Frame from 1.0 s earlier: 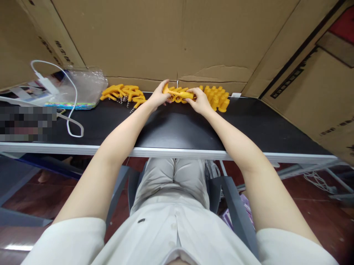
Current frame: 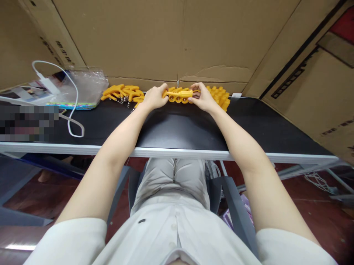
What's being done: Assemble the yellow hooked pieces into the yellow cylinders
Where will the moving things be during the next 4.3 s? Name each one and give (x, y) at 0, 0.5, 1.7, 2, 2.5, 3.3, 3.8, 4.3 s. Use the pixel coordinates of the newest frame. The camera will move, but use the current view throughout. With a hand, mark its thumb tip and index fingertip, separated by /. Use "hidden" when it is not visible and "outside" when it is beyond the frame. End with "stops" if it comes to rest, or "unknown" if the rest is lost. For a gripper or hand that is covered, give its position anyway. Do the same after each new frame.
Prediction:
right hand: (182, 97)/(186, 88) (186, 86)/(190, 93) (186, 85)/(191, 91) (190, 76)/(190, 94) (186, 83)/(190, 90) (187, 84)/(188, 91) (186, 85)/(188, 91) (187, 94)/(189, 88)

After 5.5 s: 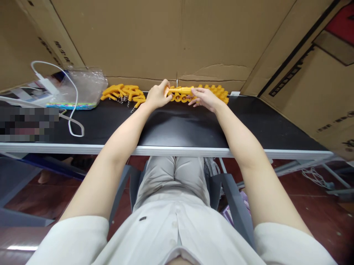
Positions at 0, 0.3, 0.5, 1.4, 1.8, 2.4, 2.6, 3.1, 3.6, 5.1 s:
yellow hooked piece with spring: (170, 91) (169, 90) (170, 90) (169, 90) (170, 91) (170, 91) (170, 90) (170, 91) (169, 90) (164, 87)
yellow cylinder: (186, 90) (186, 89) (187, 89) (187, 90) (187, 90) (187, 90) (188, 90) (187, 90) (186, 88) (178, 84)
left hand: (169, 96)/(170, 88) (170, 96)/(171, 88) (170, 96)/(171, 88) (170, 96)/(171, 88) (170, 96)/(172, 87) (170, 96)/(171, 86) (170, 97)/(172, 85) (170, 96)/(171, 86) (168, 96)/(170, 85) (164, 95)/(159, 77)
right hand: (186, 84)/(187, 91) (185, 89)/(190, 91) (187, 80)/(191, 93) (187, 78)/(192, 93) (190, 75)/(187, 92) (192, 74)/(187, 92) (191, 74)/(188, 93) (192, 75)/(189, 94) (185, 85)/(188, 88) (173, 82)/(179, 81)

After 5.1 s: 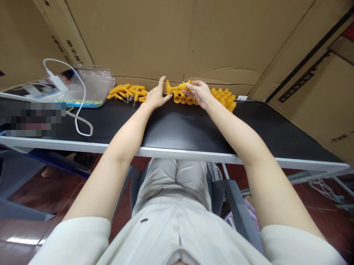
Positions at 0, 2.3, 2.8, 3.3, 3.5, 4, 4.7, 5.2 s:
yellow cylinder: (185, 86) (171, 97) (171, 97) (171, 97) (171, 97) (171, 97) (171, 97) hidden
yellow hooked piece with spring: hidden (156, 100) (159, 98) (161, 99) (161, 99) (160, 98) (167, 99) (177, 95)
yellow cylinder: hidden hidden hidden hidden hidden (197, 88) (189, 101) (192, 97)
left hand: (170, 97)/(166, 78) (152, 95)/(155, 91) (156, 94)/(158, 91) (157, 93)/(157, 91) (157, 93)/(157, 92) (157, 92)/(157, 91) (163, 94)/(164, 93) (174, 102)/(178, 88)
right hand: (180, 84)/(186, 83) (208, 94)/(207, 89) (203, 95)/(203, 91) (203, 95)/(202, 94) (203, 96)/(203, 95) (197, 93)/(195, 87) (190, 107)/(186, 100) (192, 102)/(188, 95)

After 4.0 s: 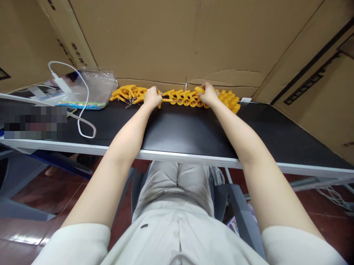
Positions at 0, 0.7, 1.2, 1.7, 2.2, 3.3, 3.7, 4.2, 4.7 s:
yellow hooked piece with spring: (163, 100) (169, 101) (179, 97) (178, 98) (177, 95) stops
yellow cylinder: (200, 91) (191, 103) (195, 99) (194, 99) (193, 96) (196, 96) (194, 94) (195, 95) (192, 94)
left hand: (159, 94)/(159, 93) (165, 96)/(166, 95) (176, 104)/(181, 90) (172, 101)/(177, 95) (172, 99)/(175, 92) (175, 100)/(180, 91) (173, 100)/(177, 92) (175, 99)/(179, 91) (176, 99)/(177, 90)
right hand: (199, 95)/(198, 89) (192, 109)/(189, 102) (195, 104)/(190, 98) (189, 103)/(190, 97) (191, 91)/(196, 99) (201, 80)/(193, 98) (192, 93)/(195, 94) (200, 80)/(193, 98) (193, 91)/(193, 92)

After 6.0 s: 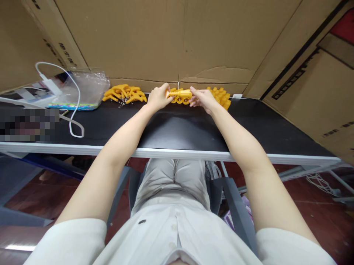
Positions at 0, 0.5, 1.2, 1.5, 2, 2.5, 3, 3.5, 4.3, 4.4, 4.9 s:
yellow hooked piece with spring: (170, 94) (170, 94) (170, 78) (159, 86) (157, 89) (154, 93) (154, 93) (154, 93) hidden hidden hidden
yellow cylinder: (185, 93) (186, 94) (184, 84) (167, 87) (161, 96) (159, 96) (161, 98) (161, 98) hidden hidden hidden
yellow hooked piece with spring: hidden hidden hidden (142, 95) (143, 96) (142, 92) (145, 81) (157, 83) (164, 82) (163, 82) (167, 85)
left hand: (170, 99)/(169, 91) (170, 98)/(170, 90) (148, 99)/(143, 86) (144, 101)/(138, 93) (145, 96)/(140, 96) (146, 95)/(140, 83) (150, 89)/(145, 72) (160, 84)/(151, 77) (166, 85)/(159, 77) (166, 85)/(159, 77) (168, 89)/(162, 79)
right hand: (185, 82)/(189, 95) (188, 80)/(188, 95) (181, 79)/(183, 80) (163, 90)/(161, 84) (161, 98)/(157, 95) (161, 100)/(158, 94) (184, 107)/(179, 99) (190, 96)/(196, 98) (187, 108)/(186, 102) stops

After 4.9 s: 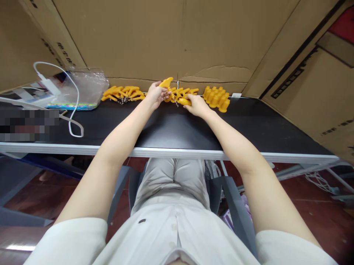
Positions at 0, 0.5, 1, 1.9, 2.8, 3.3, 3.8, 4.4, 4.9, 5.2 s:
yellow hooked piece with spring: (166, 84) (163, 82) (166, 86) (170, 98) (170, 95) (169, 95) stops
yellow cylinder: (185, 102) (185, 104) (185, 101) (185, 99) (187, 94) (185, 95) (185, 93) stops
left hand: (168, 89)/(161, 79) (166, 84)/(159, 77) (168, 89)/(163, 79) (167, 106)/(169, 100) (166, 102)/(167, 91) (166, 101)/(166, 91) (166, 101)/(166, 89) (167, 100)/(168, 87) (166, 100)/(167, 87) (169, 99)/(168, 86)
right hand: (185, 107)/(183, 101) (185, 109)/(183, 104) (184, 107)/(183, 104) (185, 103)/(182, 97) (182, 101)/(187, 91) (184, 84)/(188, 97) (183, 86)/(189, 96) (185, 87)/(187, 91) (182, 89)/(189, 94) (186, 80)/(190, 94)

